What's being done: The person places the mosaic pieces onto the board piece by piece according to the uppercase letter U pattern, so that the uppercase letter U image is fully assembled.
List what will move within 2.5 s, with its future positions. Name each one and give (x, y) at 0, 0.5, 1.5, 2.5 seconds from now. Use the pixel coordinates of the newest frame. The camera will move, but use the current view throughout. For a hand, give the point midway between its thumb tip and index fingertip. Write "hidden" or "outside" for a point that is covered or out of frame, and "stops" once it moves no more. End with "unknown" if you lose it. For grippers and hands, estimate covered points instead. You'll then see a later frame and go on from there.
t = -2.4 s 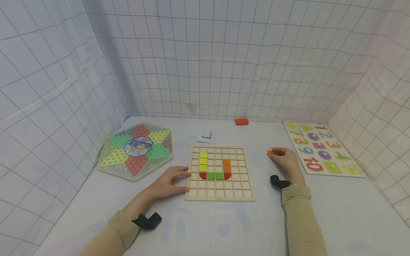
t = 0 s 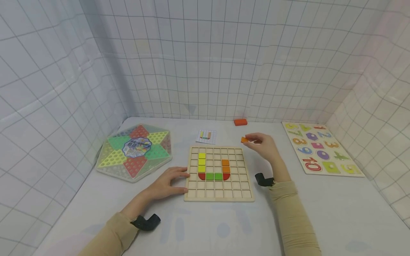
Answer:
orange square mosaic piece: (244, 140) (233, 142) (227, 152) hidden
right hand: (238, 140) (227, 142) (220, 152) unknown

